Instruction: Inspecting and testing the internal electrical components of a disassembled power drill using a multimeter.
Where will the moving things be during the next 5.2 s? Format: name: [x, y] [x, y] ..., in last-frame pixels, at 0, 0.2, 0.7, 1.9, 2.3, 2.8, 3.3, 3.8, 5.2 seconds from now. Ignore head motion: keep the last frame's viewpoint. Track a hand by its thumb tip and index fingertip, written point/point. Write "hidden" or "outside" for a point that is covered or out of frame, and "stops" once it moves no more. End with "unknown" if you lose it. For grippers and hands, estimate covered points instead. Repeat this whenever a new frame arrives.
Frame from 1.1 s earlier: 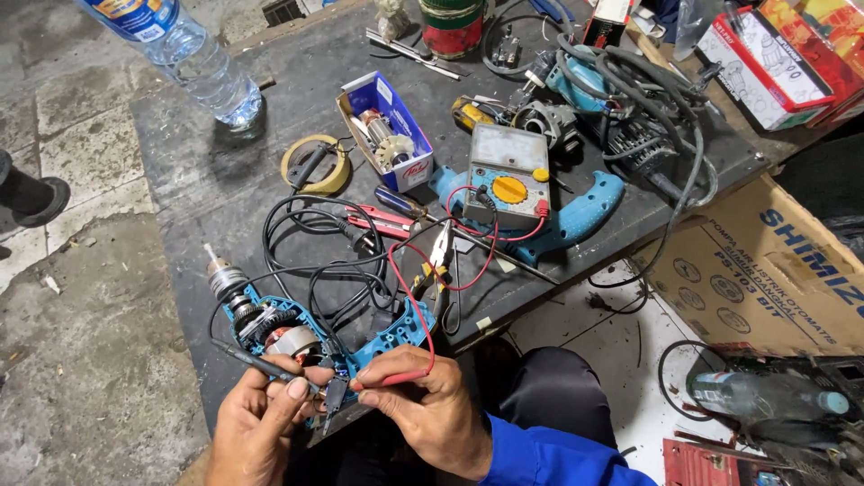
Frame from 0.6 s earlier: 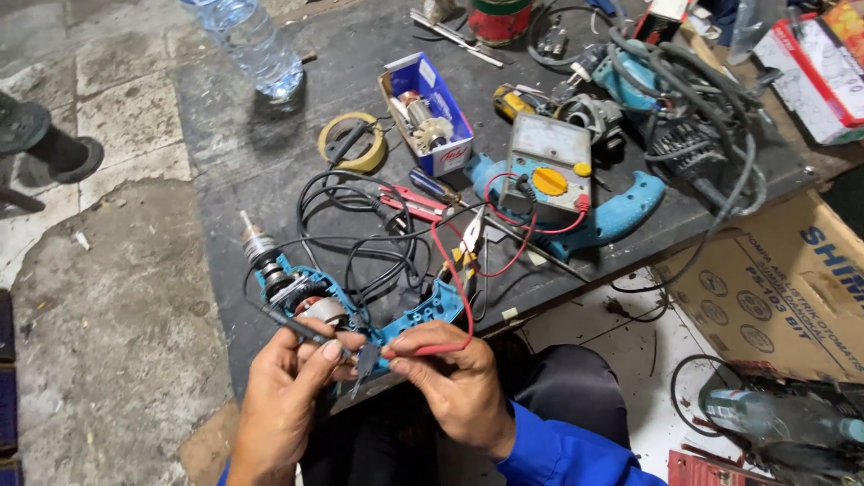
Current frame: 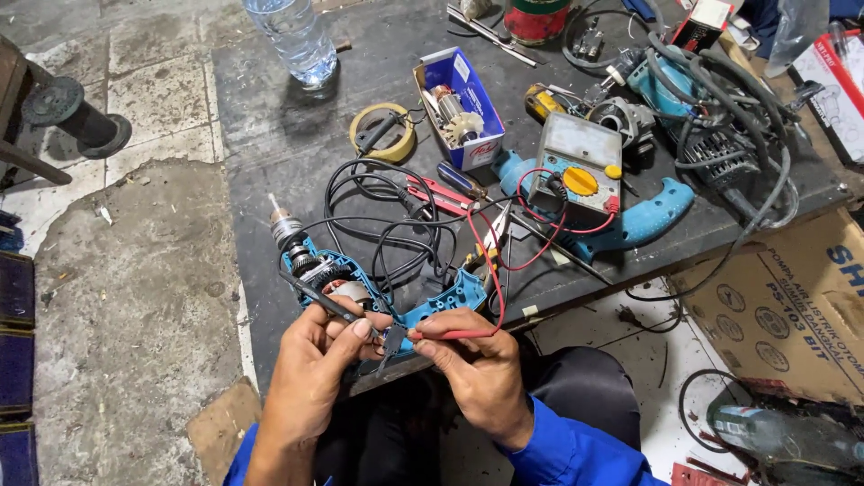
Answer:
analog multimeter with yellow dial: [579, 167] [579, 167] [579, 167] [519, 220] stops
red multimeter probe: [459, 335] [459, 329] [645, 200] [585, 253] [468, 343] [451, 342] stops
right hand: [417, 345]/[421, 332] [426, 340]/[429, 327] [621, 187]/[653, 198] [576, 268]/[563, 302] [436, 358]/[424, 355] [411, 355]/[413, 336] [408, 356]/[408, 337] [408, 359]/[408, 340] [411, 361]/[412, 344]

